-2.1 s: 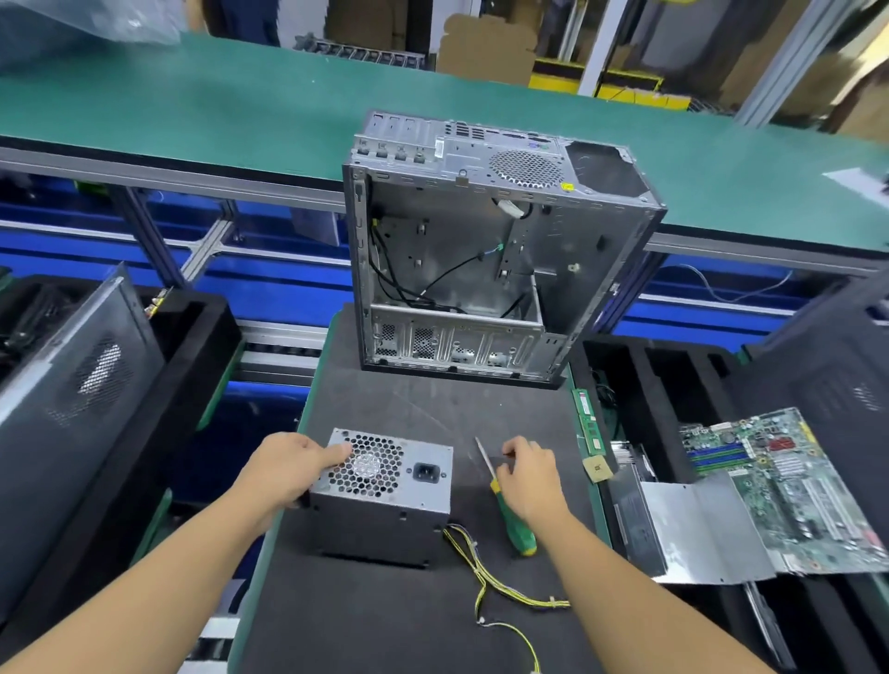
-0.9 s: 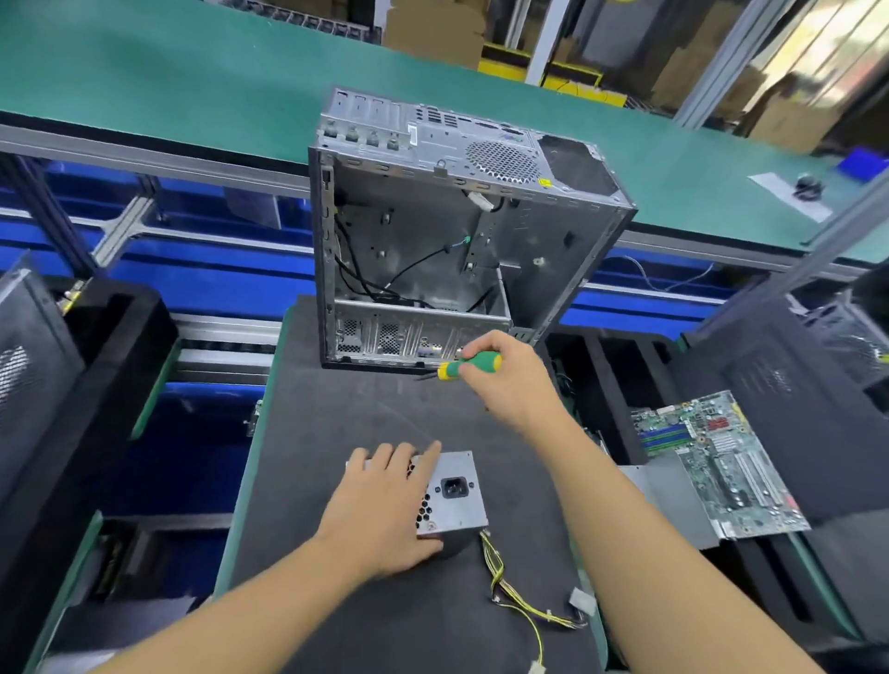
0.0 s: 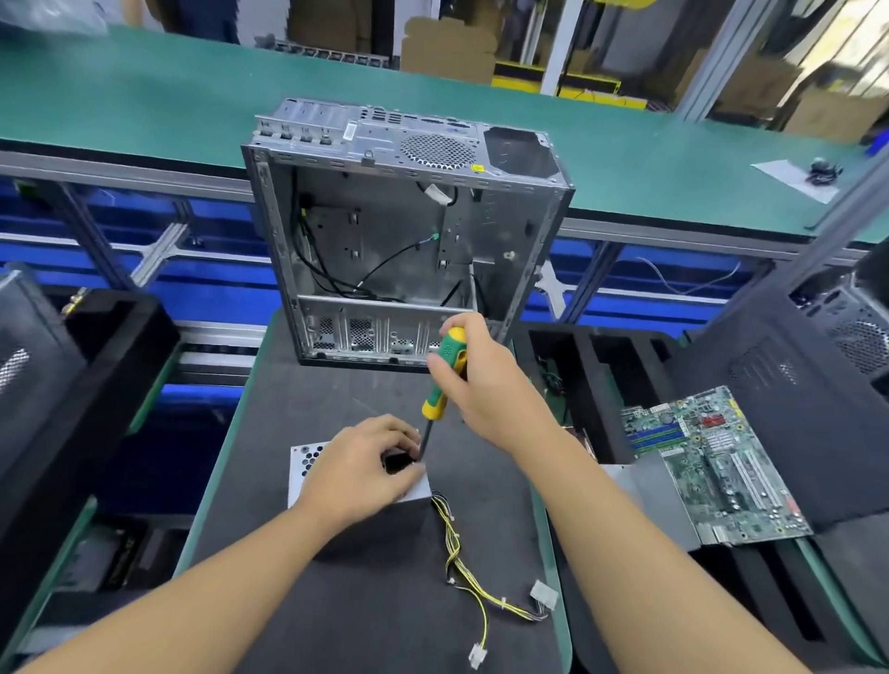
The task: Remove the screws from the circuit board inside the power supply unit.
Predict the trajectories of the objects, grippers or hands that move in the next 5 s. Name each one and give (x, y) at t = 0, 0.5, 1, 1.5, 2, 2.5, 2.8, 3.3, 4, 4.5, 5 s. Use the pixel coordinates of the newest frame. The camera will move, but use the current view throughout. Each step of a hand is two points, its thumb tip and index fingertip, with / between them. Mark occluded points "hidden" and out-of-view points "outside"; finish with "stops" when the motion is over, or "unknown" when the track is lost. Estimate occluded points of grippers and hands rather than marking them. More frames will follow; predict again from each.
green and yellow screwdriver: (439, 389) (433, 392) (420, 399) (424, 402) (417, 402) (419, 406) (414, 409) (416, 410) (416, 408) (413, 413) (423, 406)
left hand: (419, 465)/(415, 463) (416, 458)/(415, 459) (418, 474)/(413, 452) (411, 457)/(409, 457) (398, 464)/(411, 436) (401, 462)/(409, 442) (404, 463)/(408, 442) (403, 464)/(406, 441) (405, 465)/(406, 447) (405, 469)/(407, 457) (408, 467)/(409, 459)
right hand: (428, 354)/(441, 340) (419, 359)/(432, 344) (395, 386)/(416, 358) (413, 388)/(410, 369) (381, 388)/(426, 355) (393, 385)/(415, 369) (382, 384)/(420, 371) (383, 378)/(432, 370) (401, 389)/(417, 377) (384, 379)/(410, 373) (395, 362)/(429, 364)

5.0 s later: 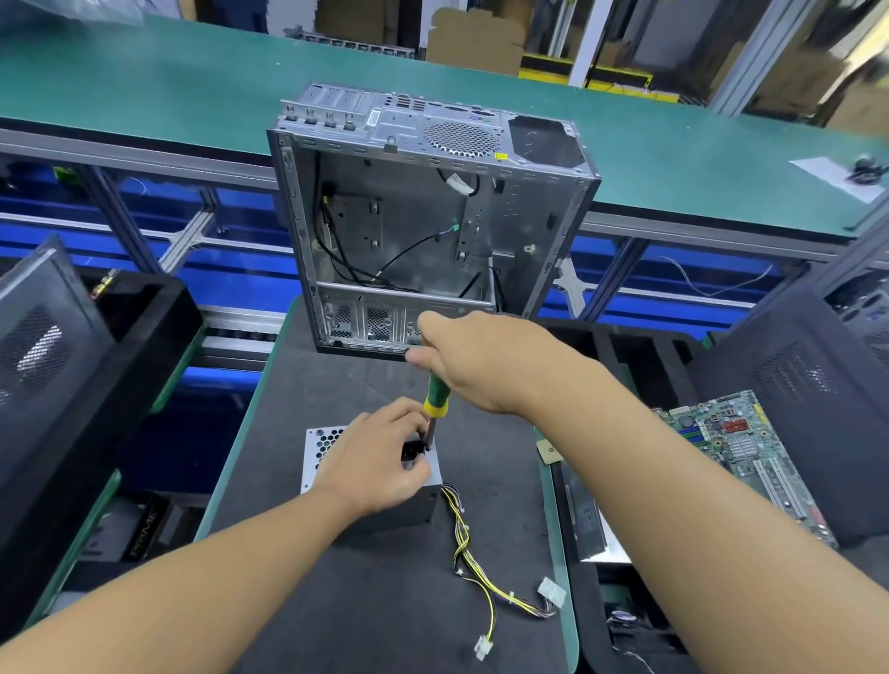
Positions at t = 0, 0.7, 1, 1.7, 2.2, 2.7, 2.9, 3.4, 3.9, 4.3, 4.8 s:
left hand: (420, 456)/(422, 448) (420, 461)/(418, 445) (423, 458)/(420, 447) (421, 458)/(422, 447) (421, 457)/(421, 446) (417, 443)/(429, 448) (418, 443)/(432, 450) (435, 433)/(442, 409) (465, 417)/(450, 399) (433, 492)/(426, 420) (434, 481)/(425, 407)
right hand: (411, 349)/(445, 353) (431, 384)/(414, 367) (403, 351)/(439, 346) (425, 379)/(428, 359) (408, 376)/(425, 357) (419, 380)/(414, 372) (437, 387)/(407, 385) (408, 378)/(403, 359) (410, 335)/(467, 356) (445, 391)/(445, 385) (438, 377)/(439, 359)

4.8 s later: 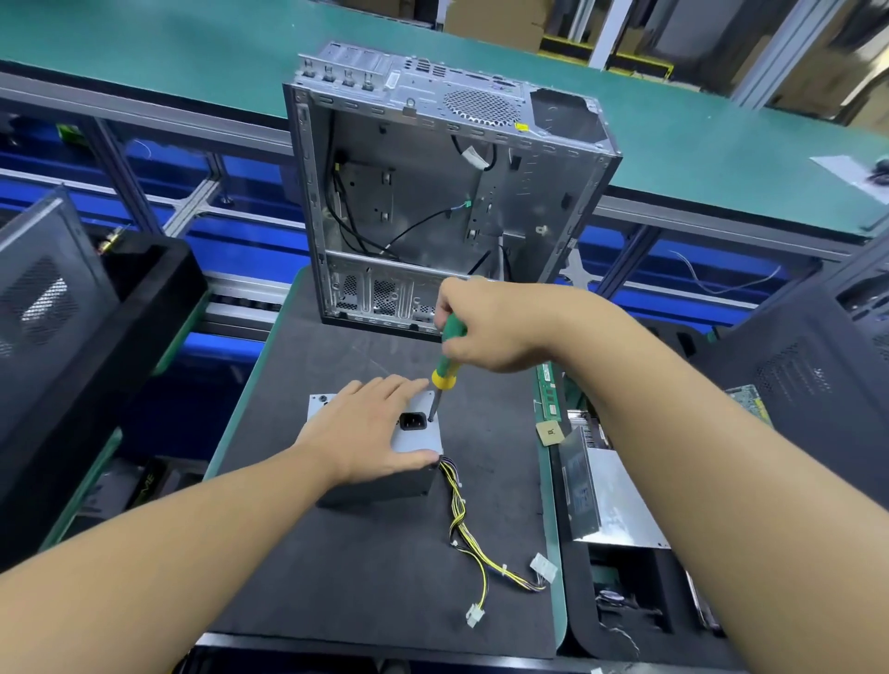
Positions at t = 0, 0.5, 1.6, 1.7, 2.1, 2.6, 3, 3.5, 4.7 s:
left hand: (436, 452)/(429, 381) (438, 457)/(425, 381) (437, 457)/(423, 380) (437, 457)/(422, 377) (437, 455)/(420, 378) (437, 455)/(423, 384) (435, 452)/(428, 412) (424, 427)/(426, 425) (429, 426)/(429, 396)
right hand: (446, 346)/(449, 329) (426, 341)/(438, 333) (407, 336)/(430, 324) (413, 319)/(451, 311) (434, 347)/(442, 328) (464, 352)/(445, 334) (448, 336)/(435, 324) (432, 339)/(427, 330) (415, 300)/(442, 310)

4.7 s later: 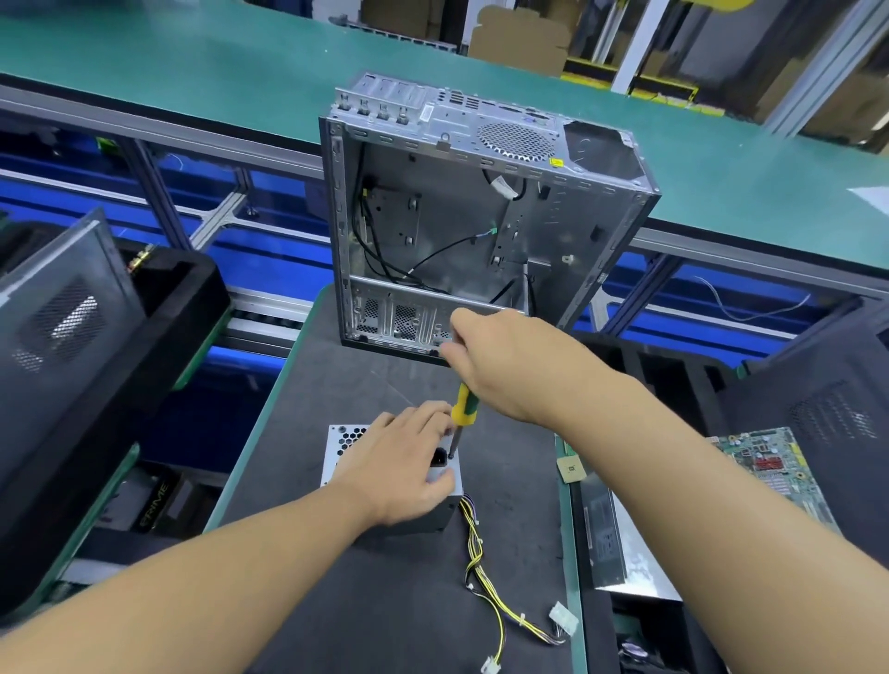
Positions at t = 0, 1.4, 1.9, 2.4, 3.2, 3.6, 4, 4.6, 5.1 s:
left hand: (450, 465)/(451, 431) (461, 465)/(458, 420) (442, 458)/(446, 458) stops
right hand: (444, 339)/(471, 350) (452, 347)/(479, 351) (452, 349)/(462, 352) (437, 346)/(440, 345) (440, 356)/(472, 352) (448, 379)/(459, 360) (456, 386)/(458, 365) (437, 354)/(479, 357) (434, 354)/(473, 353)

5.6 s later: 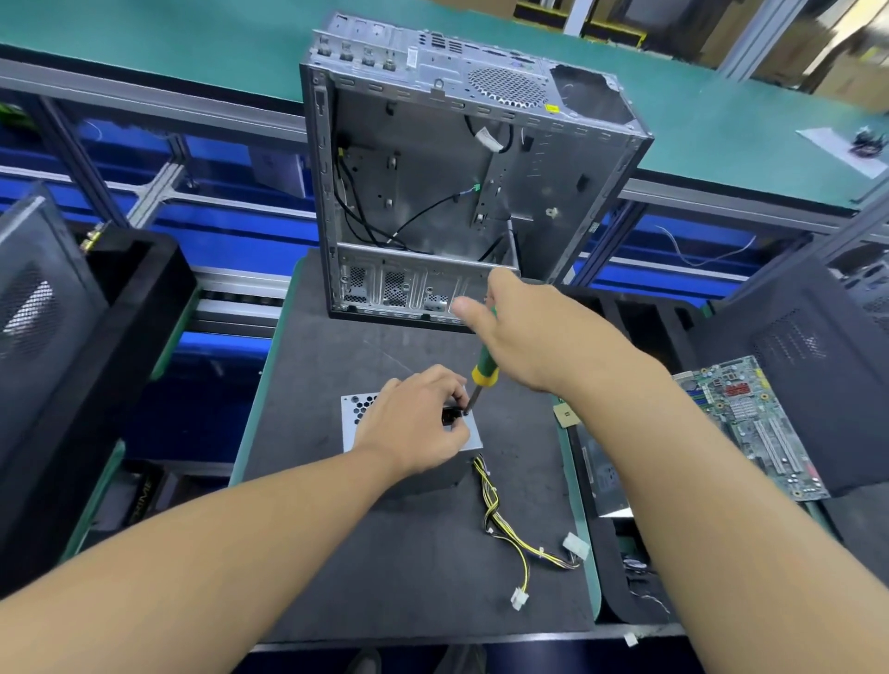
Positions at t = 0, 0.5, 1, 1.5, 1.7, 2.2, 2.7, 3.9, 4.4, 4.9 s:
right hand: (458, 298)/(495, 313) (470, 302)/(493, 296) (475, 324)/(472, 310) (472, 336)/(473, 314) (460, 311)/(493, 309) (470, 307)/(489, 314) (479, 313)/(479, 320) (483, 317)/(488, 312) (486, 327)/(481, 320) (491, 339)/(480, 328)

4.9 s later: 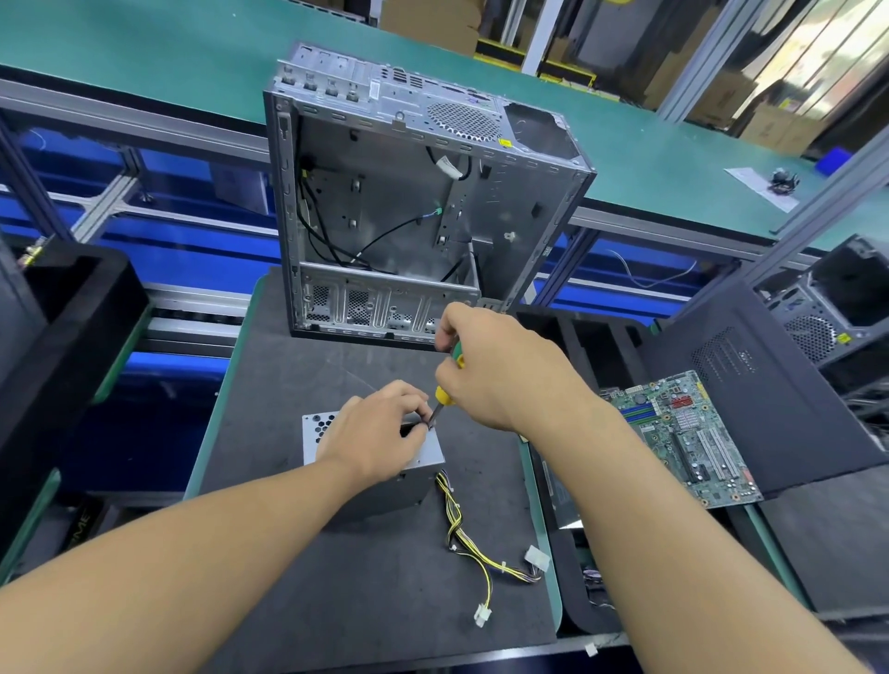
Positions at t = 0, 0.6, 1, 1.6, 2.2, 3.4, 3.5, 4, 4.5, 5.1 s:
green and yellow screwdriver: (447, 388) (486, 390) (572, 427) (710, 492) (744, 507) (426, 389) (426, 389) (422, 386) (420, 389) (416, 399)
left hand: (421, 422)/(423, 431) (411, 402)/(405, 418) (463, 400)/(452, 410) (565, 541)/(565, 554) (612, 517)/(606, 526) (385, 451)/(395, 442) (392, 444)/(397, 439) stops
right hand: (450, 357)/(439, 345) (492, 357)/(486, 351) (586, 388)/(575, 388) (735, 454)/(722, 454) (765, 470)/(749, 467) (430, 350)/(432, 352) (429, 354)/(431, 354) (426, 348)/(428, 349) (424, 348)/(426, 349) (392, 361)/(439, 364)

